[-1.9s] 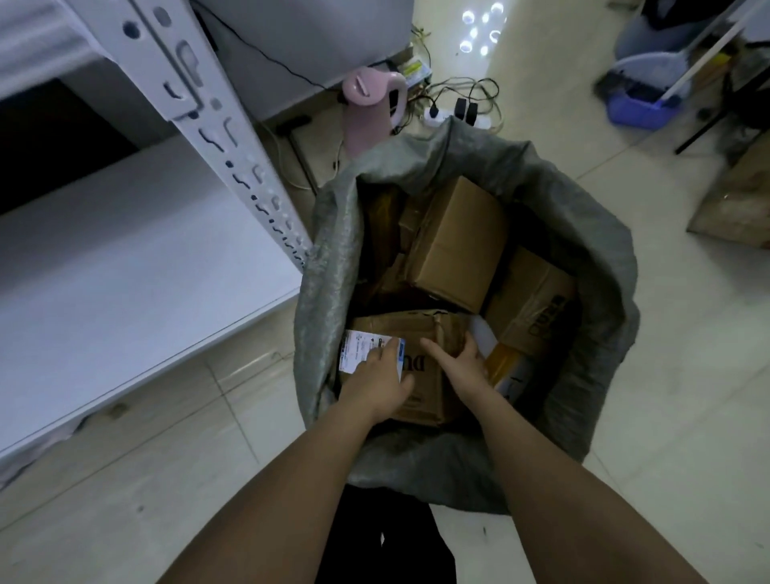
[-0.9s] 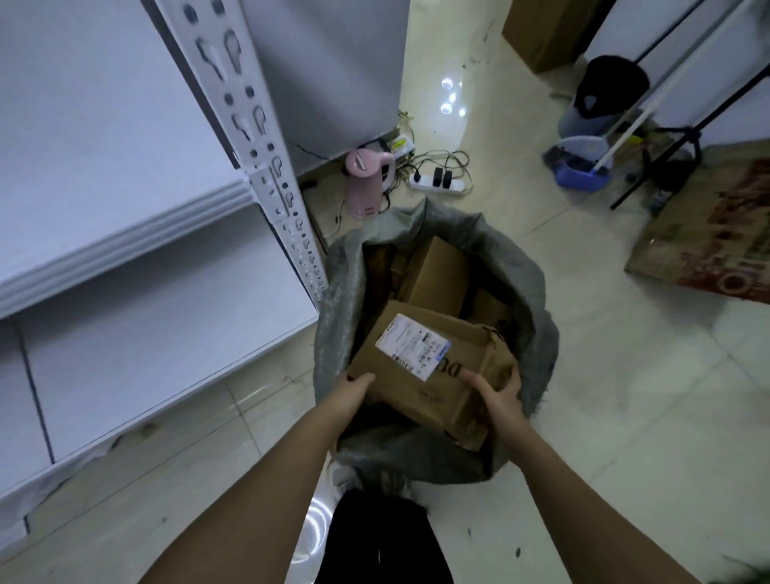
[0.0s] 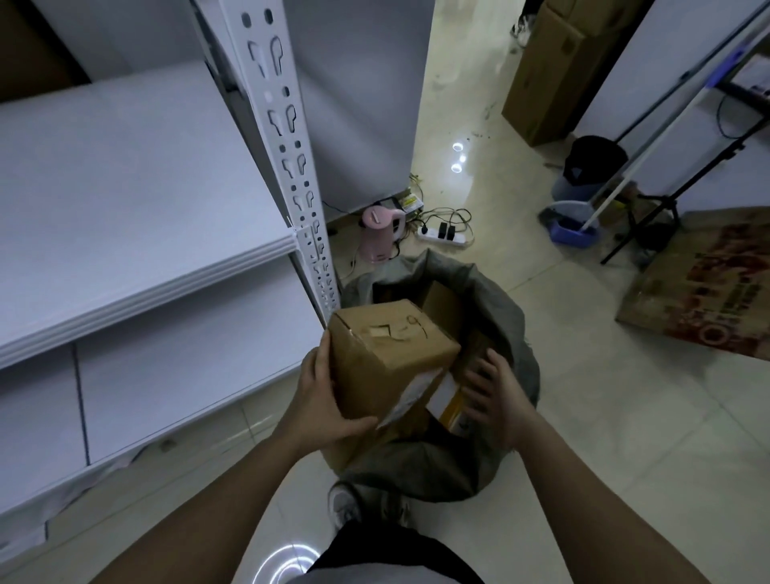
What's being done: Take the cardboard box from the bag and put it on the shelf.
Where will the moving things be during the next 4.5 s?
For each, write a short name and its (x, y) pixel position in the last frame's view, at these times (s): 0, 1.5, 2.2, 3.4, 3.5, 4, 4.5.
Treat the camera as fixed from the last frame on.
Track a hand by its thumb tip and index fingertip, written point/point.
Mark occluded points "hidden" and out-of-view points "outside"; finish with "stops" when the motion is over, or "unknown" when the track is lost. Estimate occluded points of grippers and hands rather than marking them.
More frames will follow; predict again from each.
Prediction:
brown cardboard box marked 6-2: (387, 376) (286, 431) outside outside outside hidden outside
left hand: (384, 419)/(327, 326) (167, 423)/(203, 433) outside unknown
right hand: (484, 351)/(471, 361) (229, 371)/(228, 366) outside unknown

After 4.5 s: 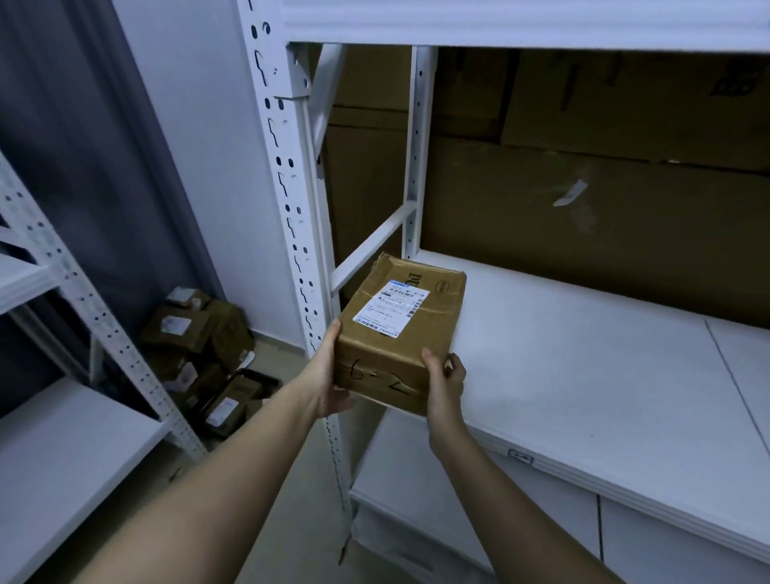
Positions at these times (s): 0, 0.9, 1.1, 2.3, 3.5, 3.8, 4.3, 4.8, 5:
brown cardboard box marked 6-2: (398, 334) (396, 326) (399, 319) (409, 313) (409, 313) hidden hidden hidden hidden
left hand: (345, 316)/(357, 360) (351, 316)/(361, 345) (357, 309)/(363, 334) (363, 379)/(365, 385) outside outside outside outside outside
right hand: (425, 348)/(444, 350) (415, 333)/(428, 337) (420, 323)/(433, 329) (450, 361)/(437, 372) outside outside outside outside outside

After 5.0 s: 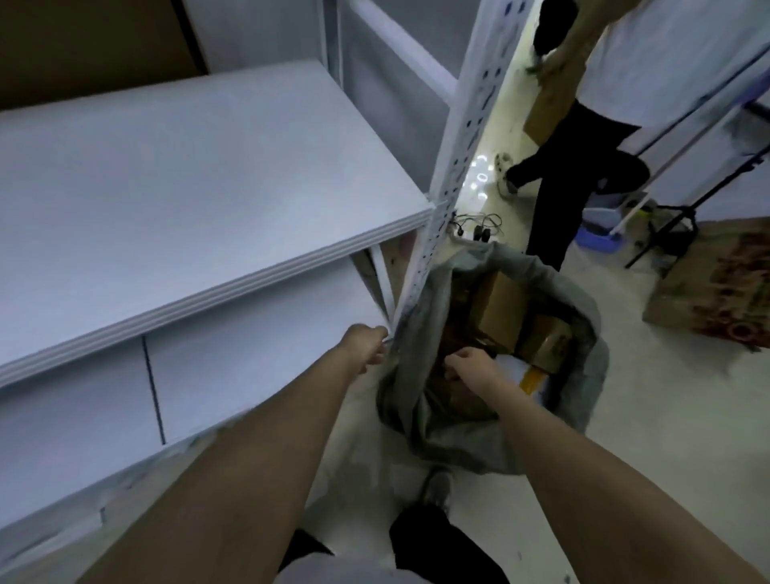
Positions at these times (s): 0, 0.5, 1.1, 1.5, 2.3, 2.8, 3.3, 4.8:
brown cardboard box marked 6-3: (546, 342) (546, 342) (546, 342) (552, 343) (556, 352) (506, 354) (480, 348) (206, 428)
left hand: (384, 331)/(387, 342) (463, 332)/(460, 337) (523, 339)/(510, 342) (546, 345)/(519, 350) (550, 325)/(536, 351) (490, 343)/(479, 365) (452, 332)/(447, 352) (191, 486)/(233, 467)
right hand: (447, 353)/(446, 361) (496, 362)/(495, 367) (536, 337)/(552, 315) (563, 335)/(580, 316) (575, 333)/(569, 329) (580, 319)/(593, 330) (557, 295)/(535, 314) (263, 362)/(285, 358)

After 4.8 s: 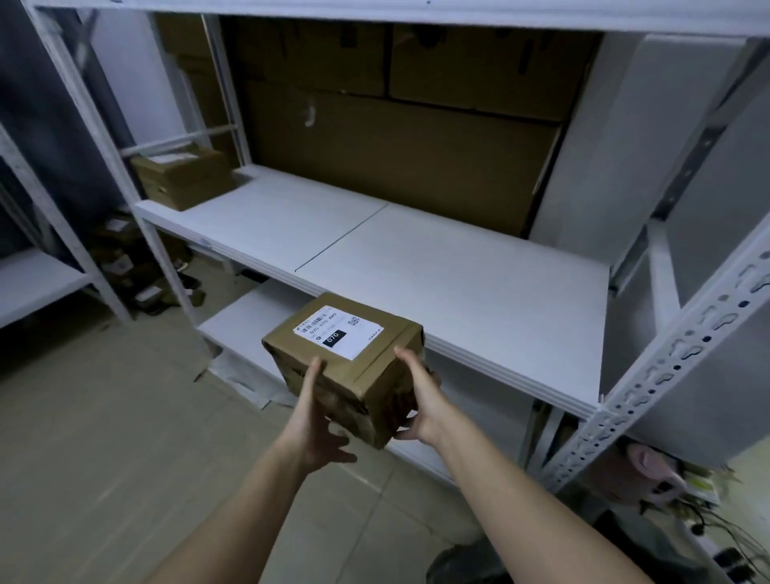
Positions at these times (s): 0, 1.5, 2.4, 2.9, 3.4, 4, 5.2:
brown cardboard box marked 6-3: (346, 366) (358, 342) (360, 317) (370, 307) (335, 354) (146, 376) (102, 269)
left hand: (326, 359)/(336, 394) (334, 411)/(283, 318) (287, 323)/(324, 335) (318, 312)/(319, 306) (302, 330)/(292, 313) (175, 327)/(160, 281) (50, 234)/(82, 262)
right hand: (388, 347)/(399, 369) (415, 310)/(371, 336) (376, 366)/(402, 300) (417, 308)/(404, 307) (384, 355)/(362, 364) (191, 354)/(219, 286) (102, 245)/(142, 235)

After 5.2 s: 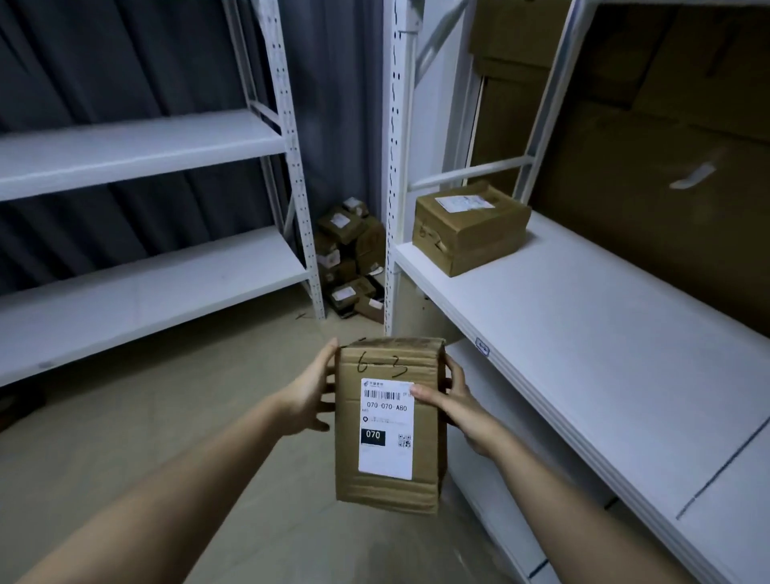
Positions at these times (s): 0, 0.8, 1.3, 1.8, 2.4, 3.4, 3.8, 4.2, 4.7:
brown cardboard box marked 6-3: (390, 424) (367, 346) (403, 349) (418, 357) (418, 364) (439, 356) (439, 355) (433, 360) (433, 360)
left hand: (339, 339)/(353, 367) (359, 289)/(363, 307) (396, 308)/(393, 321) (398, 332)/(401, 337) (394, 341)/(400, 355) (404, 370)/(409, 362) (406, 370)/(411, 364) (401, 375)/(403, 377) (393, 347)/(394, 352)
right hand: (402, 388)/(434, 350) (360, 326)/(387, 328) (396, 339)/(407, 341) (401, 356)/(416, 355) (399, 370)/(417, 368) (419, 376)/(434, 377) (420, 376)/(435, 379) (417, 380)/(432, 385) (401, 360)/(399, 364)

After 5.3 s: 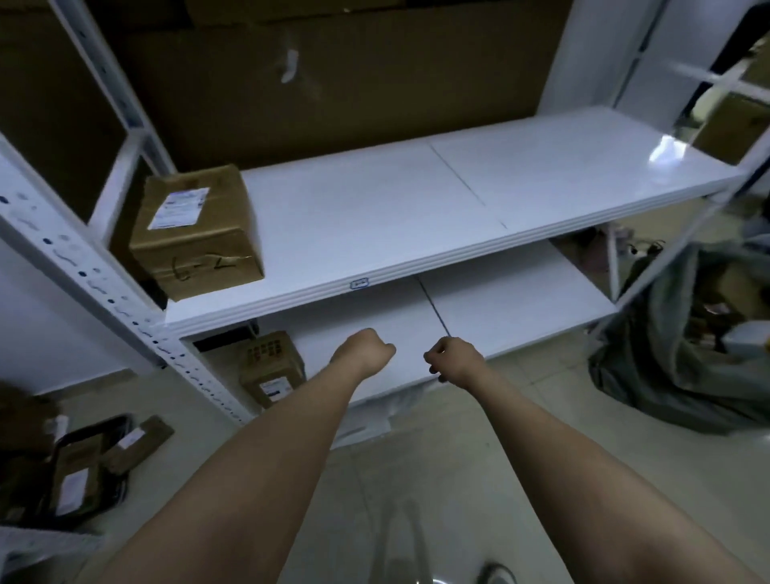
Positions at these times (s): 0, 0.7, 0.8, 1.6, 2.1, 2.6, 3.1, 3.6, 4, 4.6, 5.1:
white box with yellow tape marked 6-1: (748, 338) (748, 338) (748, 338) (748, 338) (748, 338) (765, 346) (755, 353) outside outside outside outside
left hand: (385, 347)/(379, 358) (671, 317)/(656, 327) (693, 310)/(676, 321) outside/(761, 258) outside outside/(754, 329) outside outside outside outside outside
right hand: (431, 356)/(432, 362) (716, 340)/(711, 352) (737, 335)/(734, 349) outside outside outside outside outside outside outside outside

